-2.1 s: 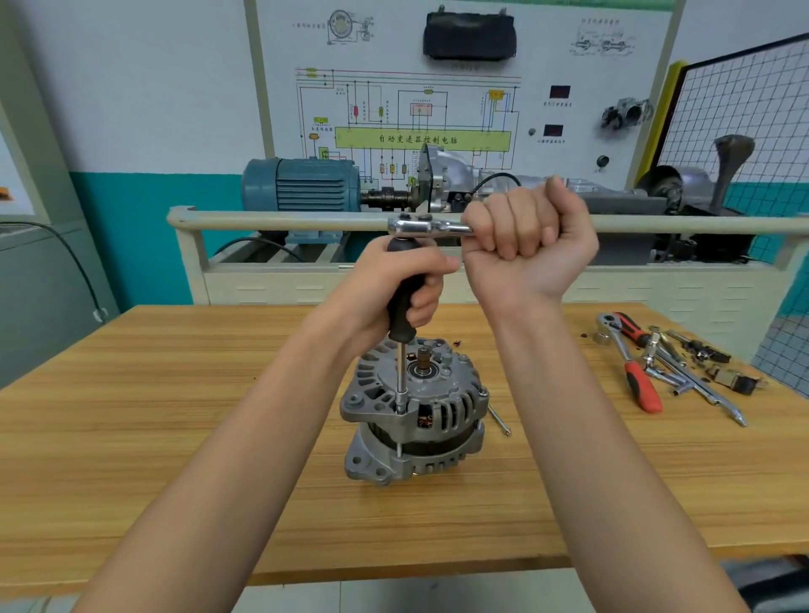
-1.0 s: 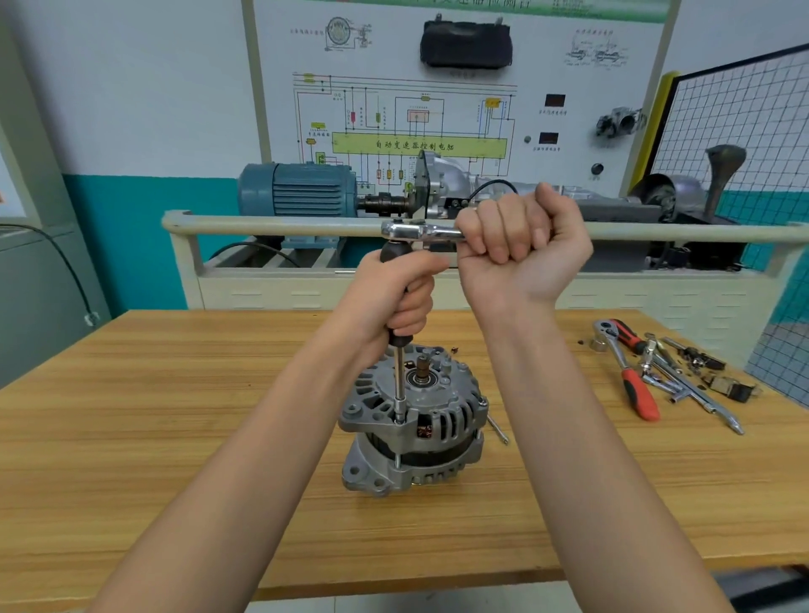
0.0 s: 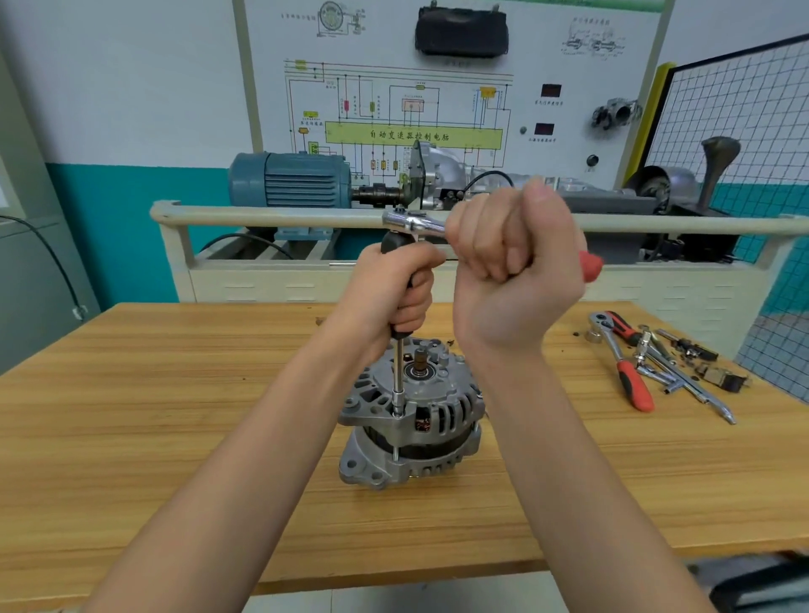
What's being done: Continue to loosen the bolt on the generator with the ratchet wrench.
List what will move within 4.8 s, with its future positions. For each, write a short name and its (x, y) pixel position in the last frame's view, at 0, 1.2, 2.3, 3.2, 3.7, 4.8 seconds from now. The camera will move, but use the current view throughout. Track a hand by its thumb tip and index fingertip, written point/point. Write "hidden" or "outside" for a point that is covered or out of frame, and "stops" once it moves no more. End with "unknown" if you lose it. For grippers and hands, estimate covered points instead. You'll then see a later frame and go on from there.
left hand: (439, 262)/(409, 283) (451, 274)/(414, 290) (462, 274)/(419, 291) (456, 270)/(409, 288) (433, 256)/(424, 264) (448, 265)/(415, 284)
right hand: (502, 182)/(524, 259) (521, 175)/(550, 247) (541, 180)/(552, 239) (532, 178)/(545, 237) (481, 203)/(497, 283) (531, 173)/(558, 250)

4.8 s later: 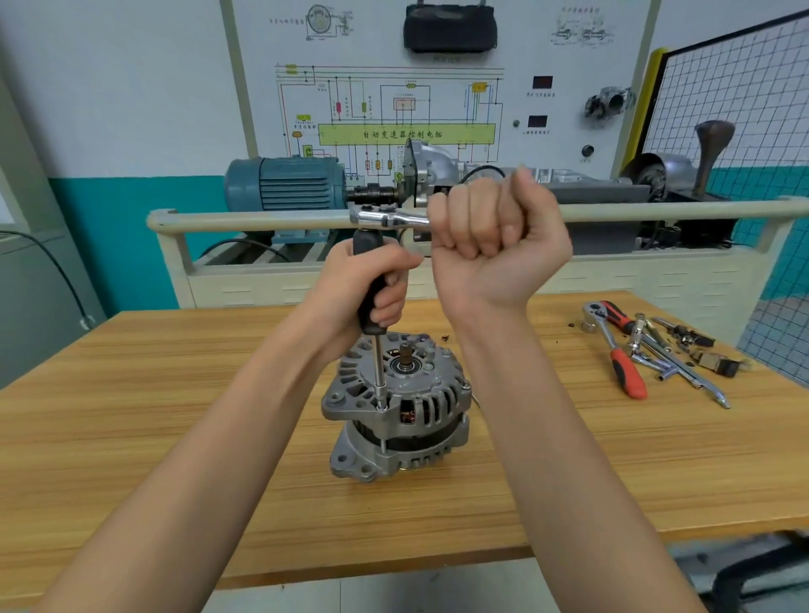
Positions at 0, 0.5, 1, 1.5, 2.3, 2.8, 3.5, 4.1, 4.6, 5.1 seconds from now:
red-handled ratchet wrench: (442, 224) (443, 229) (440, 221) (426, 233) (440, 227) (437, 218) (433, 227) (443, 227) (436, 217) (424, 239)
left hand: (422, 261)/(388, 280) (416, 253)/(391, 271) (427, 259)/(399, 282) (399, 253)/(401, 272) (415, 253)/(382, 261) (428, 260)/(390, 278) (414, 255)/(379, 264) (419, 253)/(385, 268) (422, 260)/(389, 280) (404, 256)/(394, 269)
right hand: (489, 167)/(515, 240) (478, 176)/(497, 253) (498, 172)/(519, 229) (434, 184)/(448, 245) (473, 174)/(495, 247) (498, 170)/(512, 226) (457, 173)/(481, 250) (476, 170)/(490, 246) (497, 169)/(514, 226) (437, 191)/(448, 256)

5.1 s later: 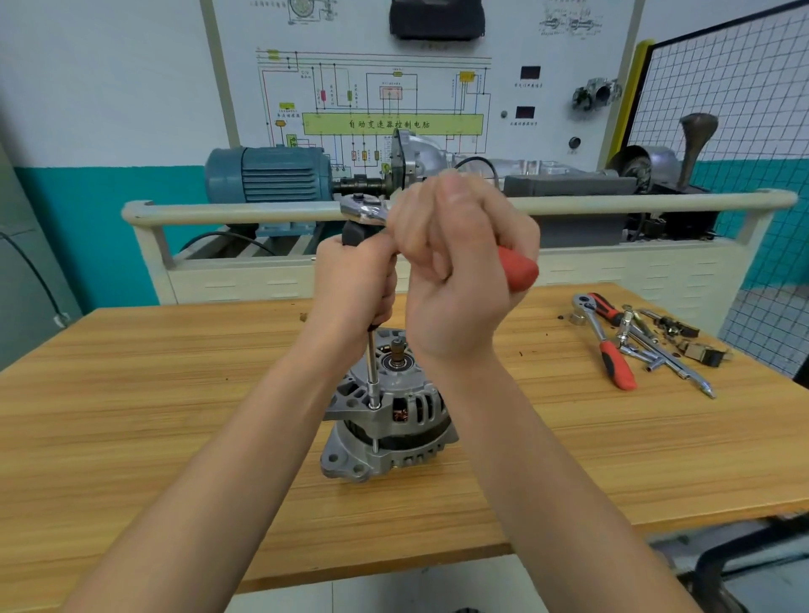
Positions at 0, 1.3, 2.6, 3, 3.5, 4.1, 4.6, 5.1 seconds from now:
red-handled ratchet wrench: (420, 231) (435, 208) (441, 216) (433, 208) (433, 213) (428, 204) (410, 229) (430, 206)
left hand: (396, 249)/(386, 262) (430, 259)/(388, 274) (411, 245)/(374, 258) (415, 254)/(375, 266) (408, 247)/(367, 261) (425, 257)/(376, 272) (395, 241)/(382, 254) (426, 257)/(368, 271)
right hand: (434, 179)/(446, 250) (498, 165)/(516, 221) (478, 159)/(504, 239) (481, 149)/(516, 225) (466, 159)/(492, 234) (488, 160)/(502, 213) (416, 180)/(435, 264) (493, 159)/(509, 218)

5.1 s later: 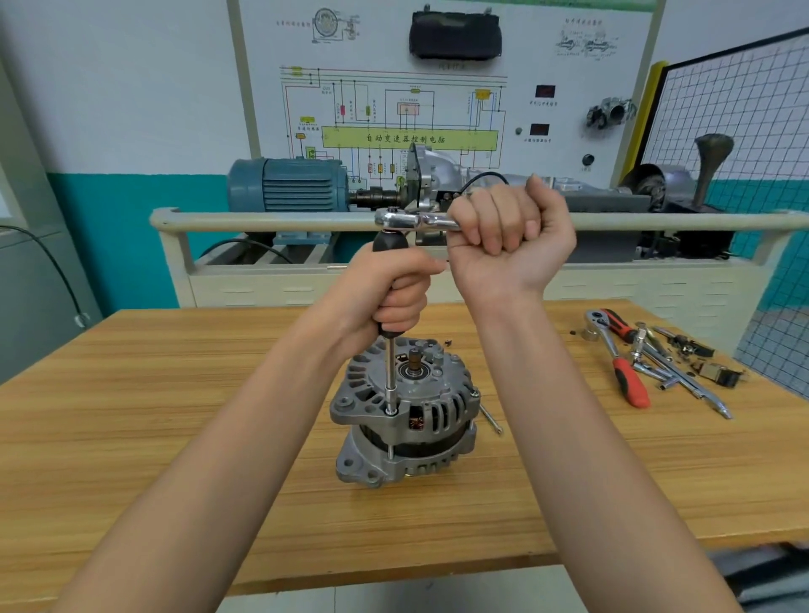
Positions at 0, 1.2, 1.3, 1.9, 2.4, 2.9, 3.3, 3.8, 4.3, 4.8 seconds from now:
red-handled ratchet wrench: (455, 222) (444, 241) (448, 236) (464, 227) (453, 223) (447, 241) (448, 222) (454, 239) (449, 222) (458, 228)
left hand: (448, 271)/(394, 283) (417, 260)/(399, 268) (419, 258)/(395, 267) (433, 265)/(397, 277) (444, 271)/(404, 282) (423, 262)/(395, 270) (449, 277)/(408, 289) (419, 267)/(400, 272) (437, 268)/(389, 287) (431, 276)/(397, 282)
right hand: (517, 180)/(532, 237) (455, 196)/(472, 269) (462, 190)/(489, 263) (502, 173)/(528, 246) (515, 172)/(537, 235) (459, 194)/(482, 266) (513, 178)/(525, 236) (466, 197)/(482, 263) (508, 176)/(524, 236) (495, 177)/(521, 247)

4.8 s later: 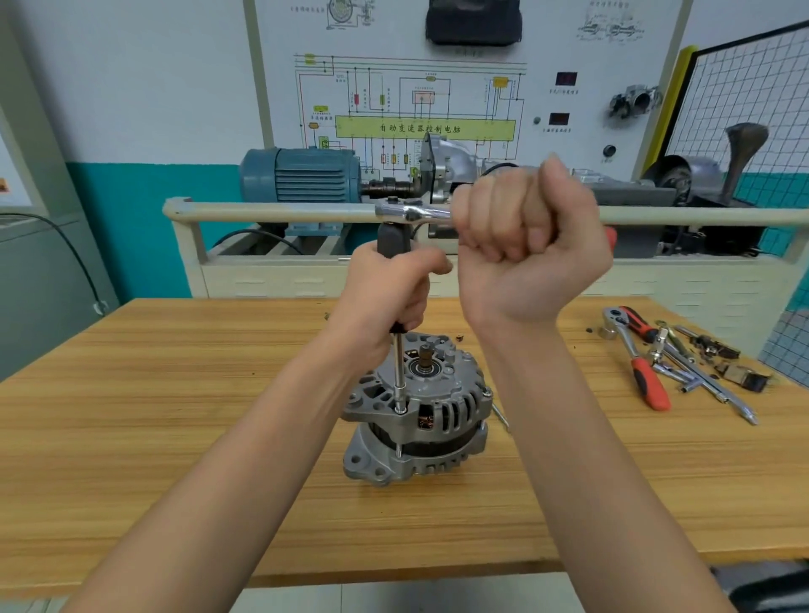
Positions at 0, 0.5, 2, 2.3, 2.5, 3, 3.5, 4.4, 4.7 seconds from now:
left hand: (444, 270)/(409, 276) (441, 264)/(412, 274) (465, 273)/(406, 287) (437, 262)/(411, 268) (442, 269)/(413, 275) (448, 264)/(403, 276) (447, 269)/(406, 281) (454, 273)/(410, 283) (443, 263)/(401, 280)
right hand: (517, 165)/(544, 241) (535, 168)/(559, 248) (541, 172)/(554, 231) (507, 176)/(536, 254) (504, 182)/(532, 255) (538, 163)/(556, 234) (524, 151)/(557, 227) (544, 160)/(562, 229) (534, 162)/(555, 238)

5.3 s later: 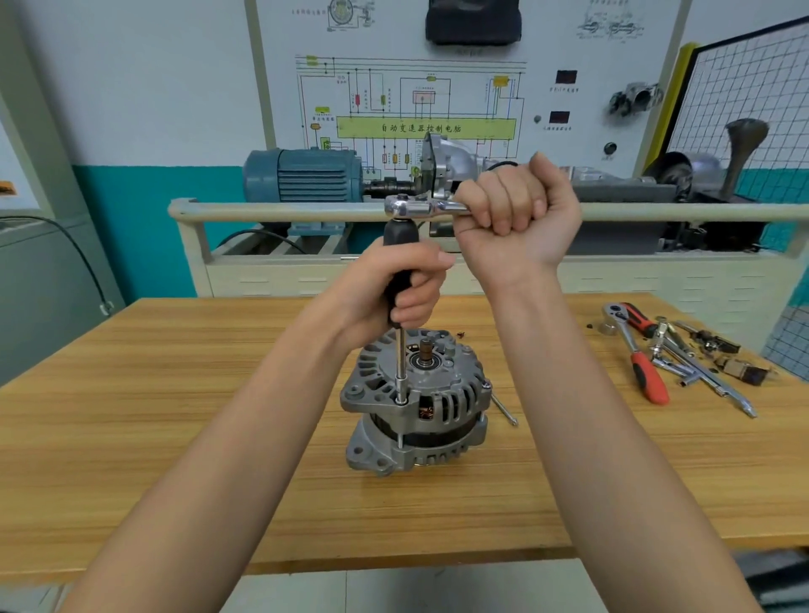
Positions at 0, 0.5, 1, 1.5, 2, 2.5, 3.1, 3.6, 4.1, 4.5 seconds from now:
red-handled ratchet wrench: (461, 207) (466, 226) (469, 211) (469, 210) (473, 223) (471, 208) (464, 216) (471, 212) (469, 207) (476, 214)
left hand: (451, 263)/(412, 281) (433, 258)/(413, 263) (455, 258)/(408, 275) (449, 261)/(414, 275) (436, 248)/(413, 267) (460, 264)/(414, 280) (434, 257)/(408, 263) (441, 255)/(405, 271) stops
right hand: (527, 159)/(543, 216) (483, 181)/(505, 257) (537, 164)/(549, 228) (510, 148)/(539, 225) (497, 169)/(523, 251) (542, 163)/(554, 222) (481, 165)/(513, 239) (526, 157)/(543, 229) (529, 148)/(555, 218) (528, 160)/(548, 231)

